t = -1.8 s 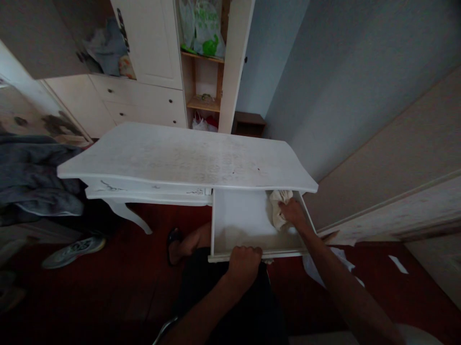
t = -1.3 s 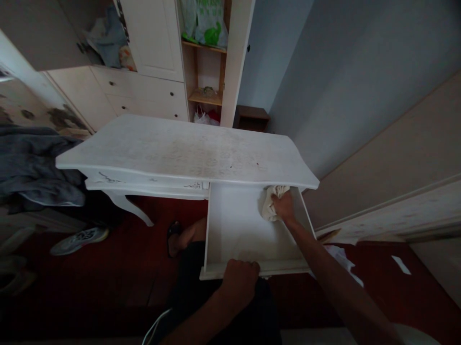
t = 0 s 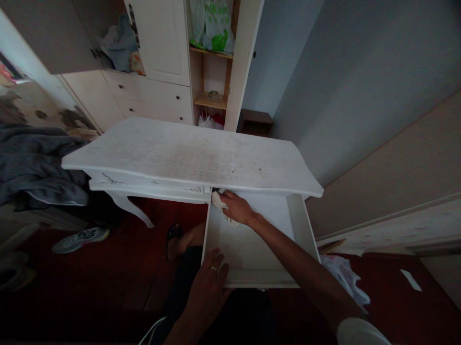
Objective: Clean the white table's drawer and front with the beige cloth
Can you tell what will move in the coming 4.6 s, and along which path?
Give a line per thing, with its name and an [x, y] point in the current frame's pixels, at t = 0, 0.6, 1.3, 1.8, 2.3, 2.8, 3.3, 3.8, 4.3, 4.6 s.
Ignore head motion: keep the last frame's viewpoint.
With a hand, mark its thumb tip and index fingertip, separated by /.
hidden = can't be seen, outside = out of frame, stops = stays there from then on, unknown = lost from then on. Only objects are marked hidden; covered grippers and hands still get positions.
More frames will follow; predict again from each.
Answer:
beige cloth: [221, 204] [266, 208] [279, 211] [285, 216] [284, 207] [267, 202] [217, 208] [223, 248] [217, 254] [217, 253]
left hand: [232, 282]/[232, 270] [230, 280]/[229, 281] [234, 275]/[230, 275] [236, 270]/[231, 271] [237, 271]/[234, 258] [221, 184]/[219, 173] [216, 183]/[221, 177] [216, 183]/[221, 178] [222, 186]/[221, 178] [224, 187]/[221, 178]
right hand: [224, 208]/[216, 195] [275, 204]/[276, 201] [286, 204]/[288, 205] [288, 212]/[288, 208] [290, 203]/[290, 196] [269, 201]/[267, 196] [220, 200]/[217, 194] [220, 240]/[218, 241] [224, 252]/[217, 261] [226, 251]/[211, 254]

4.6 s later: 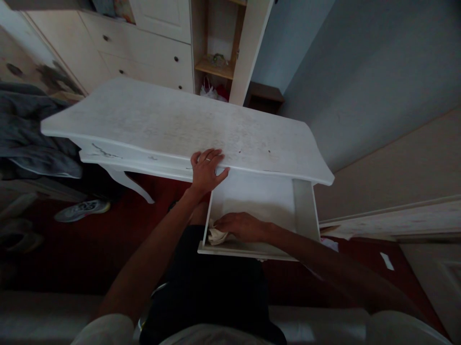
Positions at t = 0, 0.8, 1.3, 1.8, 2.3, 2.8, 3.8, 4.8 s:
beige cloth: [218, 234] [223, 207] [230, 202] [271, 184] [274, 189] [263, 233] [284, 238] [289, 223]
left hand: [228, 168]/[225, 158] [226, 168]/[225, 158] [225, 169]/[225, 158] [218, 168]/[225, 158] stops
right hand: [227, 232]/[212, 235] [221, 223]/[215, 223] [232, 208]/[218, 205] [269, 190]/[257, 179] [278, 193]/[284, 179] [270, 242]/[268, 231] [289, 231]/[275, 227] [293, 216]/[294, 206]

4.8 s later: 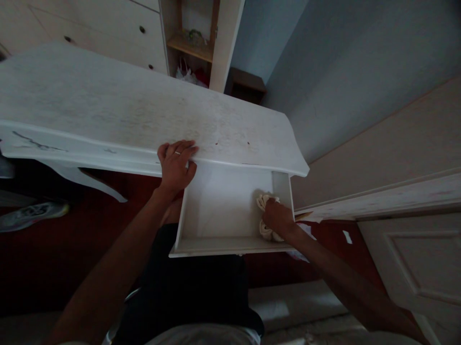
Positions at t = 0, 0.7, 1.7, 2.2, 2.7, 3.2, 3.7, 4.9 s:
beige cloth: [267, 216] [277, 194] hidden hidden [312, 197] [297, 191] [299, 239] [297, 229]
right hand: [271, 208]/[272, 199] [276, 188]/[271, 182] unknown

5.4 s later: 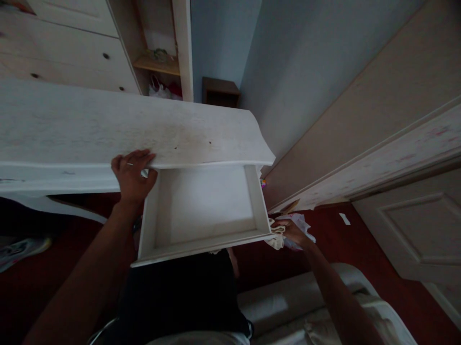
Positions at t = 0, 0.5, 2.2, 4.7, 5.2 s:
beige cloth: [276, 236] [289, 200] hidden [143, 209] [193, 193]
white table drawer: [204, 211] [204, 211] [213, 214] [204, 175] [204, 175]
left hand: [155, 168]/[153, 156] [142, 171]/[149, 165] unknown
right hand: [274, 232]/[276, 228] [281, 201]/[289, 189] [223, 253]/[220, 247] [185, 197]/[191, 193] [189, 202]/[198, 190]

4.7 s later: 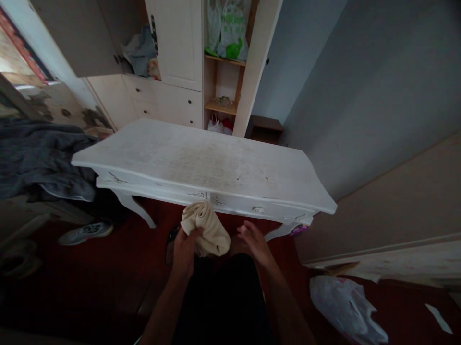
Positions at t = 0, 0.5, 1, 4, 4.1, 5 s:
beige cloth: [206, 228] [253, 226] [299, 219] [279, 241] [295, 238] [226, 220]
left hand: [203, 227]/[198, 219] [248, 244]/[251, 232] [227, 179]/[230, 175] [229, 178]/[230, 175] [229, 178]/[230, 174] [229, 165]/[232, 175]
right hand: [240, 225]/[240, 221] [246, 233]/[252, 221] [292, 219]/[311, 218] [280, 245]/[291, 236] [294, 242]/[309, 236] [225, 223]/[233, 211]

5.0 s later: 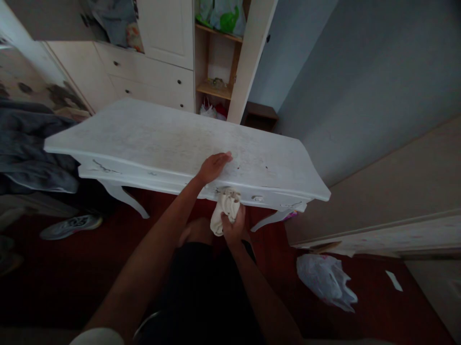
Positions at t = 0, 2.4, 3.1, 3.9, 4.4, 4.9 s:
beige cloth: [225, 210] [282, 207] [275, 145] [270, 159] [276, 159] [276, 159]
left hand: [230, 154]/[232, 164] [226, 163]/[229, 162] [227, 163]/[228, 164] [230, 165]/[229, 165] [232, 165]/[230, 164] [219, 143]/[218, 144]
right hand: [225, 213]/[233, 200] [285, 204]/[296, 197] [285, 157]/[283, 139] [264, 176]/[263, 159] [317, 161]/[312, 167] unknown

